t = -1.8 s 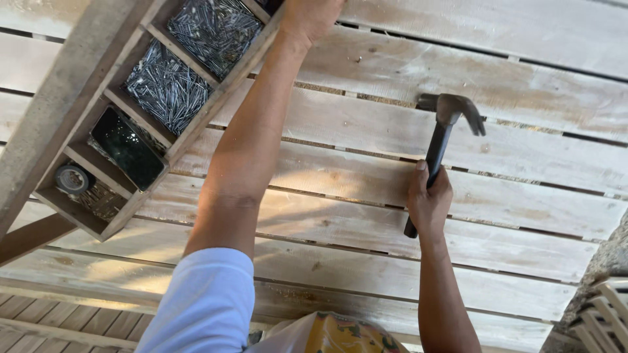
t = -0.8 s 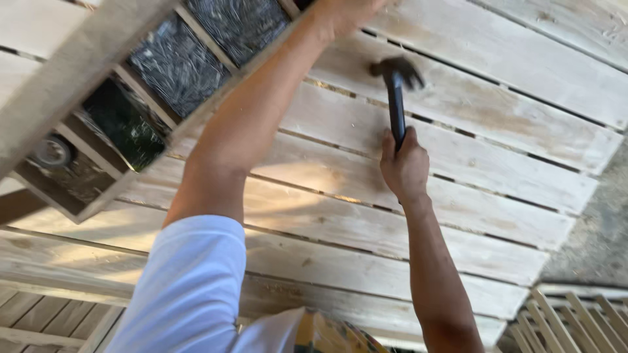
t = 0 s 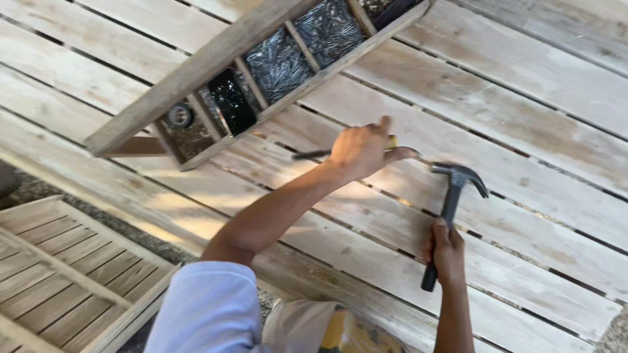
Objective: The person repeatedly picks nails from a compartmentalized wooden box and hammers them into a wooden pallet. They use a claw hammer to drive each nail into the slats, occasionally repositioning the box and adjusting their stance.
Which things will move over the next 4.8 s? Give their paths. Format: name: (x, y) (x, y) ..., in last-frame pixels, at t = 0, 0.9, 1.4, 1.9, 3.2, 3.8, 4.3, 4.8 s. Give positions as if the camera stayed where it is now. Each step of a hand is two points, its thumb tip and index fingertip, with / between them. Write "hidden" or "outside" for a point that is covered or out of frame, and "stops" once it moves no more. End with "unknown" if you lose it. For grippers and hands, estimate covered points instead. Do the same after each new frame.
black claw hammer: (449, 208) (462, 250) (451, 249) (443, 250) (471, 244) (619, 276) (618, 227) (586, 211)
yellow-handled chisel: (353, 148) (298, 154) stops
small metal nail: hidden hidden hidden (379, 43) (481, 94) (604, 174) (595, 167) hidden
left hand: (414, 157)/(383, 130) (349, 59)/(344, 58) (362, 44)/(356, 37) (383, 44)/(376, 42) (473, 103)/(480, 92) (603, 176)/(604, 170) (589, 170)/(591, 165) (444, 22)/(455, 17)
right hand: (441, 220)/(433, 235) (457, 258)/(442, 265) (446, 257)/(431, 264) (436, 258)/(419, 264) (460, 255)/(448, 261) (585, 281)/(572, 288) (590, 239)/(590, 247) (562, 225)/(563, 244)

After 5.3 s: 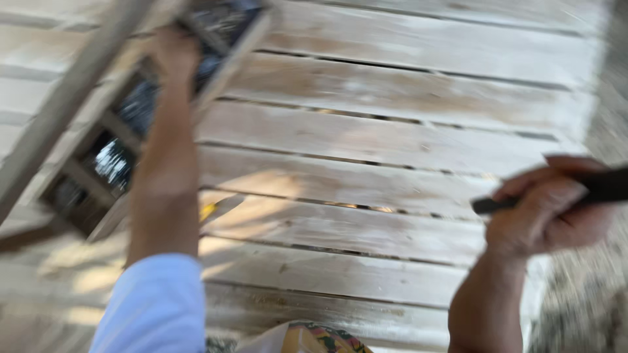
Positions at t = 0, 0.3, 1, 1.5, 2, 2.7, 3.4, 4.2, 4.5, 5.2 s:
black claw hammer: (601, 186) (586, 178) (559, 91) (555, 38) (563, 45) (537, 29) (466, 210) (474, 284) (458, 278) (417, 263)
wooden compartment toolbox: (139, 110) (139, 110) (139, 110) (139, 110) (139, 110) (139, 110) (139, 110) (289, 118) (336, 125) (187, 100)
small metal nail: hidden hidden outside (504, 11) hidden hidden hidden hidden hidden hidden
left hand: (186, 36)/(172, 30) (193, 10)/(190, 4) outside (497, 7)/(503, 5) (470, 9)/outside (462, 8)/outside (385, 202)/(372, 162) (251, 152)/(219, 130) (305, 127)/(293, 105) (123, 147)/(95, 135)
right hand: (581, 183)/(560, 162) (515, 173)/(524, 165) (529, 118)/(521, 137) (535, 56)/(538, 73) (561, 60)/(558, 82) (519, 59)/(524, 72) (453, 223)/(454, 230) (459, 285)/(452, 296) (418, 243)/(415, 255) (457, 284)/(450, 298)

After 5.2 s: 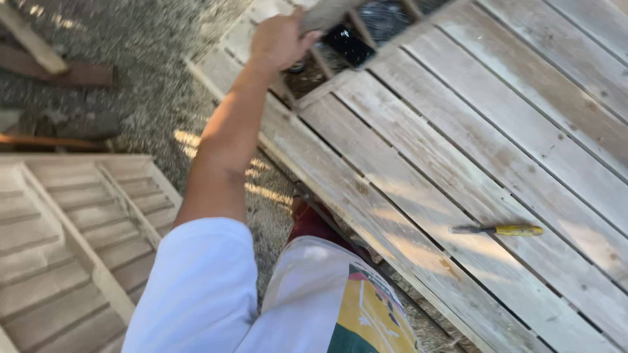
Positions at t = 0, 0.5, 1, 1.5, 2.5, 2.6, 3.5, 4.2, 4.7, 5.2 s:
black claw hammer: (491, 277) (471, 251) (421, 221) (422, 221) (418, 218) (419, 219) (485, 182) (610, 58) (617, 67) outside
wooden compartment toolbox: (383, 20) outside (327, 9) stops
small metal nail: hidden hidden hidden hidden hidden outside outside (569, 39) hidden hidden
left hand: (313, 35)/(296, 13) (278, 23)/outside outside outside outside outside outside (560, 40)/(564, 38) (505, 23)/(510, 16) outside
right hand: (513, 316)/(498, 323) (455, 253)/(441, 262) (404, 213)/(389, 232) (402, 218)/(388, 237) (399, 217)/(387, 234) (399, 217)/(386, 234) (458, 185)/(451, 187) (578, 66)/(577, 75) (590, 75)/(588, 85) outside

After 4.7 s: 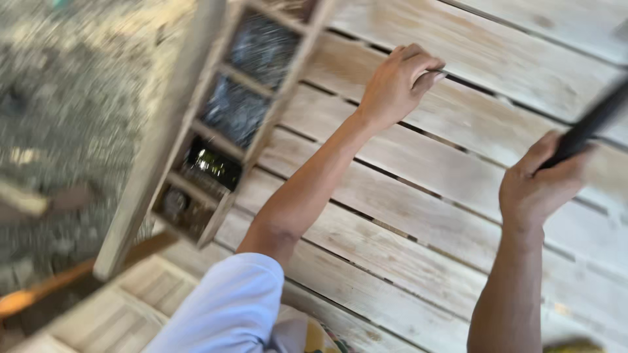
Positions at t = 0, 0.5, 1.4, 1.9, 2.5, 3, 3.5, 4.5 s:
black claw hammer: (594, 120) (618, 205) (588, 131) (531, 172) (553, 169) (609, 217) (622, 198) (546, 219)
small metal nail: hidden hidden hidden (443, 103) (488, 106) hidden hidden hidden
left hand: (424, 72)/(428, 60) (251, 47)/(243, 43) (281, 45)/(275, 33) (437, 108)/(437, 95) (480, 105)/(487, 106) (415, 87)/(416, 79) (253, 30)/(254, 31) (473, 147)/(474, 143)
right hand: (557, 140)/(560, 144) outside (549, 160)/(555, 163) (505, 192)/(493, 209) (506, 197)/(505, 209) (529, 198)/(531, 200) (529, 182)/(526, 183) (506, 241)/(504, 250)

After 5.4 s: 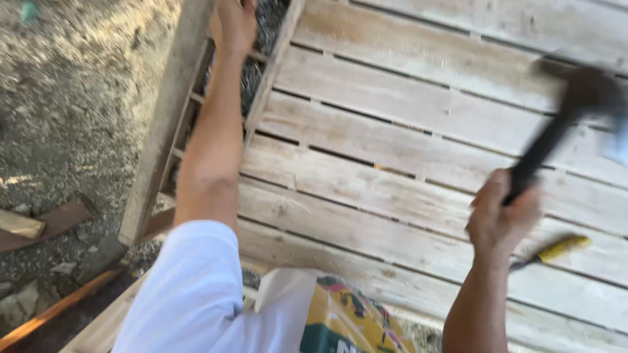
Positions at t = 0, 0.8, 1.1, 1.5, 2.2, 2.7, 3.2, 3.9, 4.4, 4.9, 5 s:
black claw hammer: (549, 137) (465, 146) (467, 147) (488, 198) (439, 194) (446, 199) (445, 186) (452, 227) (448, 237) (455, 203) (498, 250)
small metal nail: hidden (378, 93) (423, 136) (434, 148) hidden hidden hidden hidden hidden hidden hidden
small metal nail: hidden hidden hidden hidden hidden hidden (379, 105) (427, 179) hidden hidden hidden
left hand: (258, 4)/outside (381, 105)/(382, 92) (422, 142)/(424, 137) (428, 148)/(432, 145) (277, 25)/(282, 23) outside/(256, 2) (372, 108)/(378, 102) (420, 182)/(425, 180) (372, 102)/(375, 97) (274, 17)/(267, 18) (267, 18)/(259, 19)
right hand: (498, 187)/(494, 193) (447, 179)/(455, 186) (451, 177)/(457, 190) (464, 218)/(463, 213) (437, 198)/(442, 207) (446, 209)/(453, 211) (431, 203)/(436, 213) (432, 234)/(435, 242) (440, 245)/(446, 249) (441, 234)/(442, 241) (460, 253)/(455, 253)

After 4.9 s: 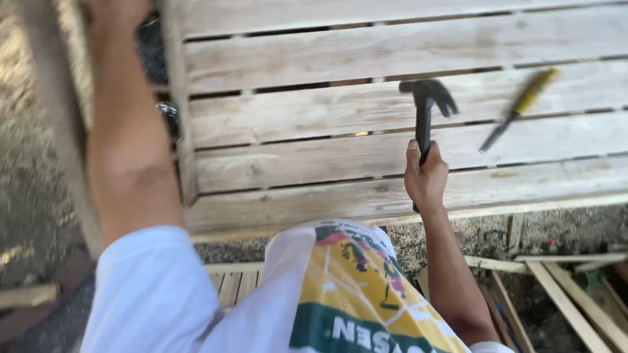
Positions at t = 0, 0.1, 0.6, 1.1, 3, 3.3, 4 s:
black claw hammer: (424, 123) (479, 154) (447, 168) (461, 206) (503, 182) (417, 171) (310, 180)
left hand: outside outside/(151, 0) (392, 149)/(397, 144) (394, 152)/(398, 150) unknown
right hand: (420, 159)/(424, 166) (442, 171)/(439, 173) (432, 187)/(430, 198) (437, 216)/(443, 208) (448, 203)/(438, 203) (407, 196)/(415, 206) (303, 212)/(315, 205)

